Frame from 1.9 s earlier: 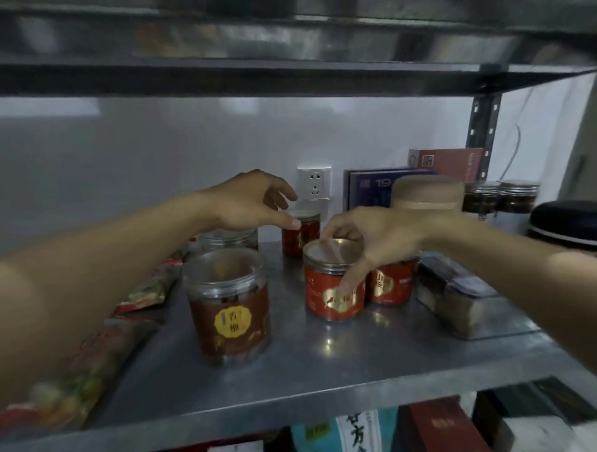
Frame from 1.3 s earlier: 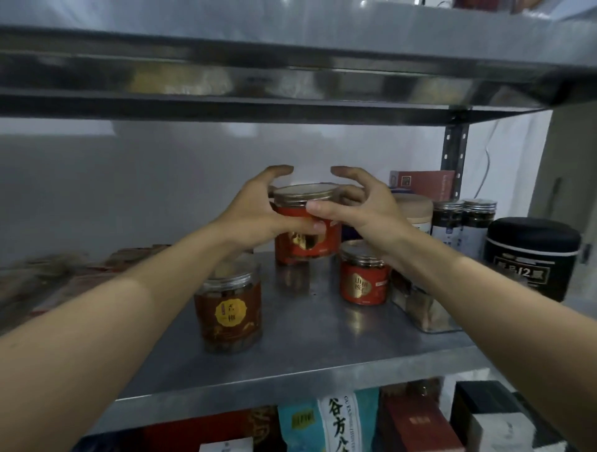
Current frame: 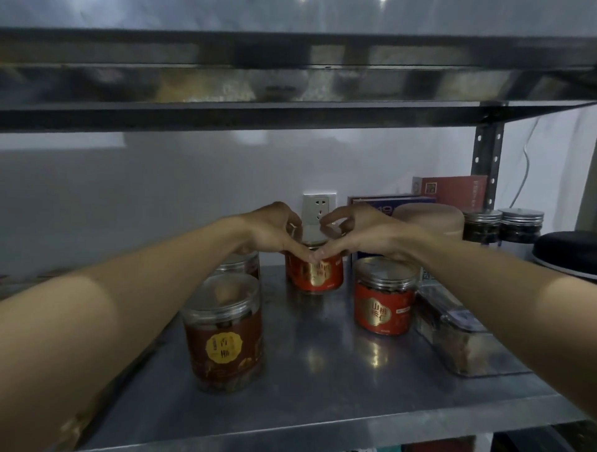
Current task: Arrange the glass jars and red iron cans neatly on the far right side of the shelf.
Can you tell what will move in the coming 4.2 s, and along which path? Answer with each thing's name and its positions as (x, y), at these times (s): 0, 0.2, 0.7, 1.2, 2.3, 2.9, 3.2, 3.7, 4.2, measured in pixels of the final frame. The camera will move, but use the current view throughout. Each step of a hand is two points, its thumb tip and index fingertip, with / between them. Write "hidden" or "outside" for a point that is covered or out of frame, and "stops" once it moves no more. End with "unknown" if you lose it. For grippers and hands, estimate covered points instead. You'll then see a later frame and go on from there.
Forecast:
red can with gold label: (315, 268) (318, 278) (316, 286) (317, 283) hidden (319, 276) stops
red can with gold rim: (384, 296) (384, 296) (384, 296) (385, 300) (347, 302) (337, 337) (341, 336) stops
left hand: (317, 257)/(304, 236) (320, 275)/(303, 260) (320, 284)/(305, 269) (321, 272)/(318, 227) (351, 305)/(305, 242) (343, 349)/(315, 290) (348, 350)/(317, 290) (346, 354)/(318, 292) (358, 289)/(323, 262)
right hand: (313, 260)/(316, 224) (315, 273)/(316, 234) (319, 284)/(315, 248) (376, 300)/(357, 258) (350, 295)/(354, 249) (341, 345)/(346, 286) (347, 347)/(349, 290) (348, 346)/(352, 290) (354, 249)/(360, 241)

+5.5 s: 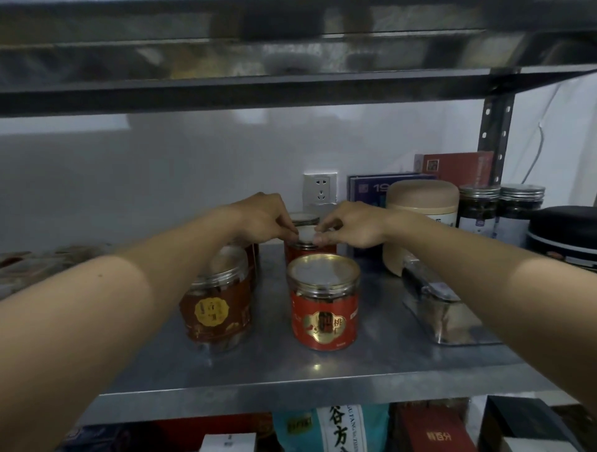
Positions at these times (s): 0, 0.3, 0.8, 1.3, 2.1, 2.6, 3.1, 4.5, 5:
brown jar with yellow label: (216, 303) (216, 303) (216, 303) (216, 303) (216, 303) (216, 303) (216, 303) (229, 302) (219, 296)
left hand: (298, 236)/(299, 233) (295, 224)/(295, 208) (280, 221)/(292, 216) (287, 223)/(295, 216) (305, 232)/(311, 219) (303, 243)/(310, 233) (311, 258)/(316, 219) (230, 329)/(172, 259) (191, 322)/(186, 278)
right hand: (310, 238)/(313, 231) (310, 216)/(312, 207) (317, 216)/(305, 213) (314, 219)/(306, 213) (303, 219)/(305, 211) (309, 237)/(309, 232) (332, 248)/(332, 218) (222, 295)/(260, 246) (206, 296)/(235, 255)

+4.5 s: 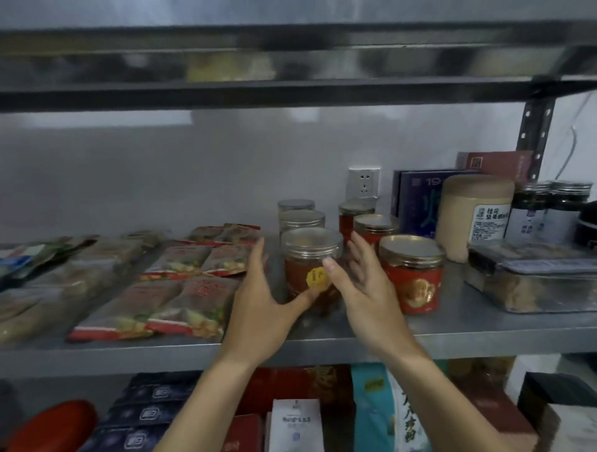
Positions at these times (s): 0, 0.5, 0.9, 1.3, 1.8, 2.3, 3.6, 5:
brown jar with yellow label: (312, 270) (296, 266) (296, 268) (296, 267) (299, 268) (301, 268) (297, 268) (310, 262)
left hand: (324, 290)/(266, 231) (282, 285)/(274, 249) (285, 288)/(276, 249) (286, 279)/(272, 243) (260, 221)/(283, 230) (291, 223)/(301, 226) (320, 277)/(288, 225) (134, 264)/(145, 244)
right hand: (324, 259)/(344, 222) (299, 262)/(317, 230) (299, 265)/(315, 230) (309, 251)/(322, 227) (319, 214)/(294, 227) (317, 216)/(292, 228) (296, 233)/(316, 207) (178, 259)/(205, 240)

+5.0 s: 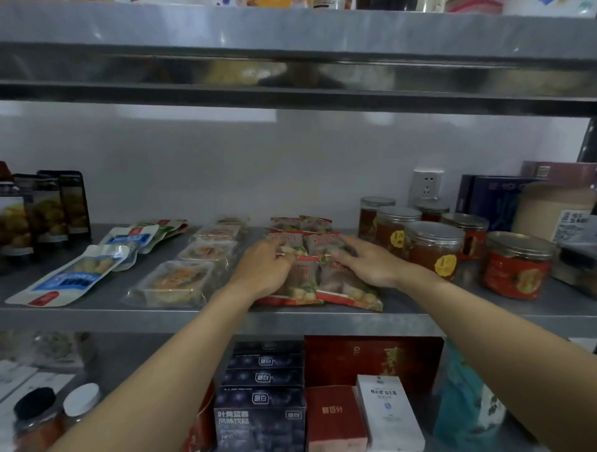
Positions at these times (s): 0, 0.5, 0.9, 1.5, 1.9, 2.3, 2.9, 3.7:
clear-wrapped pastry tray: (173, 282) (173, 282) (173, 282) (182, 284) (178, 282) (174, 287) (153, 284) (153, 284)
blue and white peanut pouch: (71, 275) (71, 275) (71, 275) (71, 275) (71, 275) (71, 275) (71, 275) (84, 278)
left hand: (294, 251)/(288, 235) (302, 257)/(291, 244) (297, 251)/(289, 233) (150, 253)/(154, 245) (169, 262)/(183, 254) (169, 265)/(188, 252) (105, 241)/(114, 222) (65, 258)/(58, 246)
right hand: (329, 249)/(335, 233) (316, 256)/(323, 238) (303, 248)/(308, 225) (172, 237)/(214, 234) (171, 257)/(175, 250) (160, 265)/(178, 246) (107, 236)/(150, 200) (62, 258)/(77, 246)

